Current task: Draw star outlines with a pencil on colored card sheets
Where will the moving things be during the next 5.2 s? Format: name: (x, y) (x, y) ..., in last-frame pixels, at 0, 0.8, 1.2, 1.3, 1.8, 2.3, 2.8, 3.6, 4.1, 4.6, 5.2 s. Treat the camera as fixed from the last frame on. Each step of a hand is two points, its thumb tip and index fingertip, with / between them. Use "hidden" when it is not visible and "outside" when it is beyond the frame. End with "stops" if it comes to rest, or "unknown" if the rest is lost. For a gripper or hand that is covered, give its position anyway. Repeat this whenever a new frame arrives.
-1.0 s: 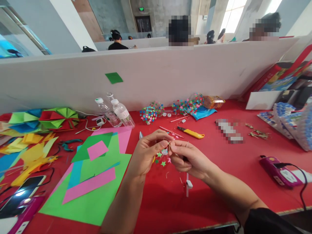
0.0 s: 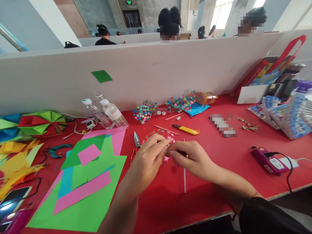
copper wire string light with white battery box: (168, 151) (176, 160) (175, 165) (169, 165) (183, 163) (181, 160) (161, 153) (167, 150) (158, 151) (164, 143) (169, 142)
left hand: (166, 149)/(178, 140) (160, 135)/(165, 135) (154, 133)/(159, 137) (153, 137)/(160, 137) (170, 146)/(176, 141) (152, 138)/(161, 143) (153, 137)/(160, 136) (149, 131)/(156, 139) (152, 132)/(159, 127) (152, 129)/(157, 122) (163, 142)/(166, 124)
right hand: (170, 152)/(171, 161) (171, 141)/(164, 141) (162, 151)/(164, 156) (163, 151)/(163, 155) (178, 145)/(174, 149) (169, 149)/(171, 155) (170, 159)/(158, 158) (163, 155)/(162, 150) (158, 156)/(160, 150) (167, 146)/(164, 145) (170, 143)/(164, 133)

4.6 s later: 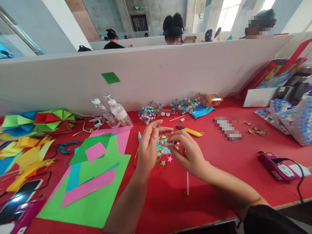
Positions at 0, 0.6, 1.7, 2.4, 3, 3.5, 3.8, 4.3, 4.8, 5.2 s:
copper wire string light with white battery box: (169, 144) (174, 142) (178, 142) (186, 154) (185, 169) (187, 163) (187, 165) (176, 164) (174, 169) (174, 169)
cut plastic bottle decorated with paper stars: (164, 150) (164, 150) (164, 150) (164, 150) (164, 150) (163, 145) (163, 142) (150, 123) (158, 131) (160, 133)
white bottle cap: hidden hidden hidden hidden hidden hidden hidden (163, 133) (169, 145) (172, 147)
left hand: (158, 129)/(162, 122) (168, 142)/(171, 125) (168, 138)/(169, 137) (176, 154)/(179, 149) (150, 176)/(150, 174) (164, 150)/(162, 147) (164, 145)/(163, 143) (163, 134)/(160, 132) (167, 145)/(168, 144) (171, 147)/(176, 145)
right hand: (172, 147)/(168, 145) (175, 144)/(169, 133) (179, 141)/(177, 137) (188, 150)/(188, 147) (184, 171)/(184, 164) (186, 167)/(186, 159) (186, 169)/(186, 164) (177, 162)/(174, 160) (170, 148)/(165, 147) (174, 150)/(170, 151)

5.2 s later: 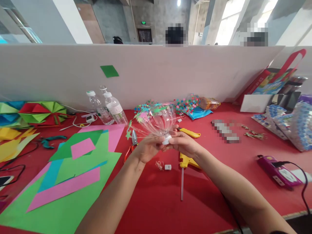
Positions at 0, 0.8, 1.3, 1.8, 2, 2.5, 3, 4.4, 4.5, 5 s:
copper wire string light with white battery box: (167, 167) (167, 167) (167, 167) (167, 167) (167, 167) (165, 165) (165, 142) (169, 138) (169, 137) (167, 134)
cut plastic bottle decorated with paper stars: (154, 121) (158, 124) (152, 120) (134, 112) (138, 113) (135, 112) (138, 112) (144, 123) stops
white bottle cap: (167, 140) (170, 136) (169, 136) (169, 147) (164, 120) hidden hidden hidden hidden hidden
left hand: (166, 139)/(171, 138) (175, 134)/(175, 127) (171, 133)/(173, 125) (156, 123)/(156, 118) (157, 124)/(157, 119) (153, 122)/(153, 122) (153, 122)/(155, 122) (162, 128)/(162, 128) (162, 128)/(163, 127) (159, 128)/(164, 124)
right hand: (168, 141)/(164, 145) (165, 140)/(169, 136) (171, 131)/(168, 135) (169, 149)/(166, 145) (170, 137)/(168, 128) (170, 164)/(169, 166) (169, 145)/(164, 142) (170, 141)/(167, 135) (170, 140)/(168, 134) (168, 138)/(169, 136)

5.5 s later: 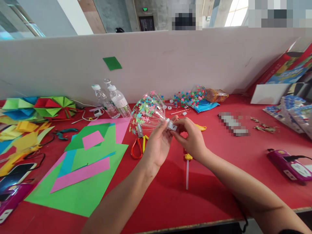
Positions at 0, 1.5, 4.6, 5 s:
cut plastic bottle decorated with paper stars: (149, 114) (159, 112) (161, 103) (164, 102)
left hand: (168, 119)/(173, 118) (169, 122)/(170, 121) (158, 107)/(157, 106) (153, 113)/(151, 109)
right hand: (173, 131)/(175, 127) (180, 121)/(182, 117) (194, 116)/(193, 117) (192, 119)/(191, 120)

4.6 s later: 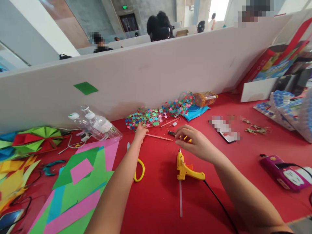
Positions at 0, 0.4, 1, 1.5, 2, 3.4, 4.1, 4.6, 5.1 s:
yellow hot glue gun: (186, 170) (186, 170) (183, 169) (181, 169) (180, 169) (192, 157) (196, 155) (206, 160) (206, 164)
stack of green and blue card sheets: (80, 180) (80, 180) (80, 180) (80, 180) (80, 180) (80, 179) (74, 173) (161, 181) (161, 183)
left hand: (147, 122)/(145, 120) (139, 135)/(137, 130) (163, 178)/(167, 176) (159, 173)/(163, 171) (143, 171)/(144, 172) (107, 182)/(94, 172) (80, 188)/(81, 173) (156, 220)/(170, 204) (132, 214)/(144, 194)
right hand: (177, 141)/(177, 142) (175, 148)/(174, 147) (195, 176)/(191, 170) (194, 171)/(188, 166) (194, 172)/(187, 168) (186, 176)/(183, 169) (205, 168)/(199, 157) (218, 166)/(209, 157) (176, 196)/(170, 181)

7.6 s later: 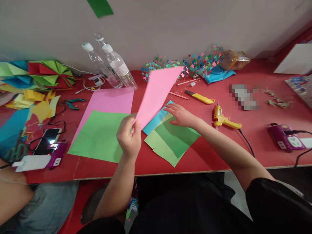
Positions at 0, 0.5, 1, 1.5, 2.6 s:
yellow hot glue gun: (222, 119) (222, 119) (222, 119) (222, 119) (234, 120)
stack of green and blue card sheets: (172, 135) (174, 142) (192, 149) stops
pink card sheet: (157, 93) (142, 91) (184, 126) (194, 123) (207, 141)
left hand: (138, 121)/(140, 115) (130, 121)/(130, 114) (173, 143)/(181, 140) (178, 144)/(185, 141) (181, 145)/(178, 131)
right hand: (170, 124)/(164, 112) (171, 122)/(172, 112) (193, 108)/(191, 107) (207, 104)/(203, 105) (225, 125)/(217, 118)

